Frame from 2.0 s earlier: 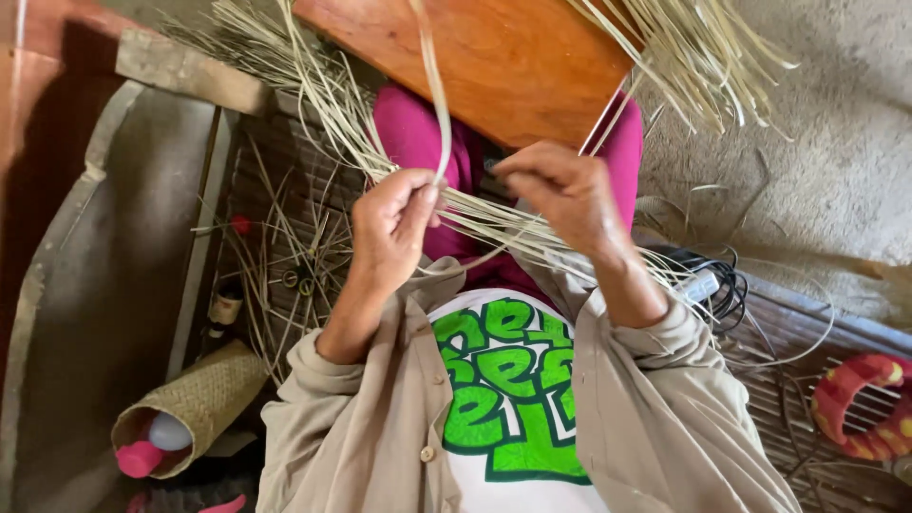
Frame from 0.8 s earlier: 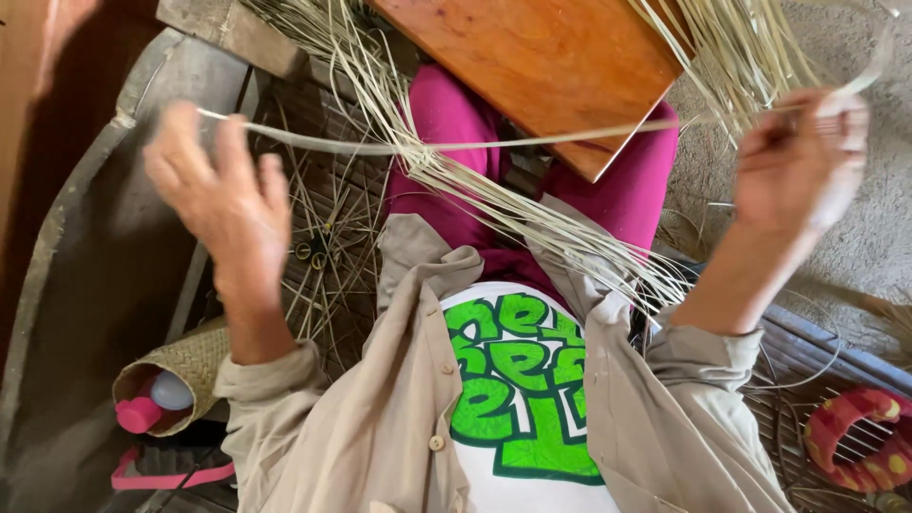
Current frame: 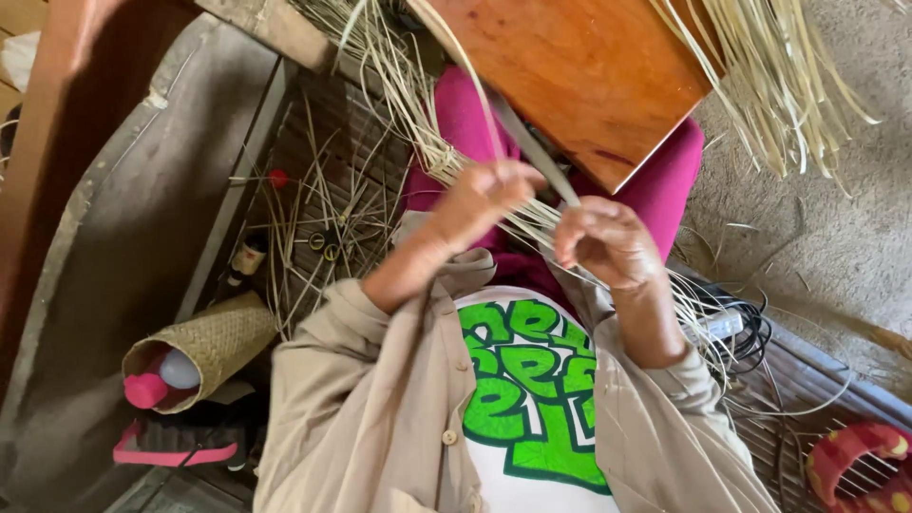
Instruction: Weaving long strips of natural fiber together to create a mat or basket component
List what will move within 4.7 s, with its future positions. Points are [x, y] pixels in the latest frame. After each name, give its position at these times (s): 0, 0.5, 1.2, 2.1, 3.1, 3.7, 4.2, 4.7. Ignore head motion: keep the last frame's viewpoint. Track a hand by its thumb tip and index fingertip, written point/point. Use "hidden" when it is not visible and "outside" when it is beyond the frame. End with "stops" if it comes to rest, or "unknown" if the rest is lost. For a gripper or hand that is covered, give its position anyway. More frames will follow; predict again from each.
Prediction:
long single pale fiber strip: [527, 143] [507, 151] [546, 106] [503, 195] [393, 182] [465, 206] [481, 137] [540, 82]
left hand: [526, 181]/[536, 180] [362, 18]/[358, 19] unknown
right hand: [577, 222]/[571, 236] [688, 241]/[684, 247] [641, 211]/[634, 205] [527, 204]/[527, 199] [487, 216]/[485, 205] [484, 219]/[482, 213] [552, 156]/[545, 165] [513, 186]/[512, 164]

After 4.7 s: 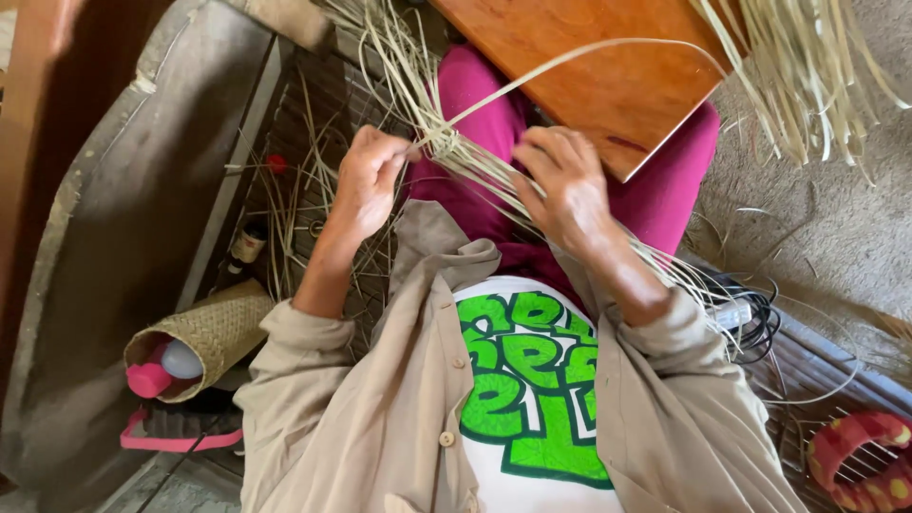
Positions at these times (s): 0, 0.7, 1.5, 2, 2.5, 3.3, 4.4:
partly woven bundle of pale fiber strips: [439, 140] [441, 150] [432, 138] [438, 139] [444, 158] [452, 154] [438, 141]
long single pale fiber strip: [549, 64] [567, 83] [563, 55] [567, 80] [572, 100] [579, 93] [599, 96]
left hand: [402, 157]/[412, 162] [434, 160]/[431, 159] [435, 149]/[434, 147] [438, 142]/[438, 144] [441, 162]/[437, 159] stops
right hand: [519, 175]/[518, 152] [489, 210]/[489, 212] [436, 126]/[435, 131] [443, 159]/[438, 159] [455, 177]/[459, 168] [459, 176]/[468, 174] [448, 136]/[452, 138]

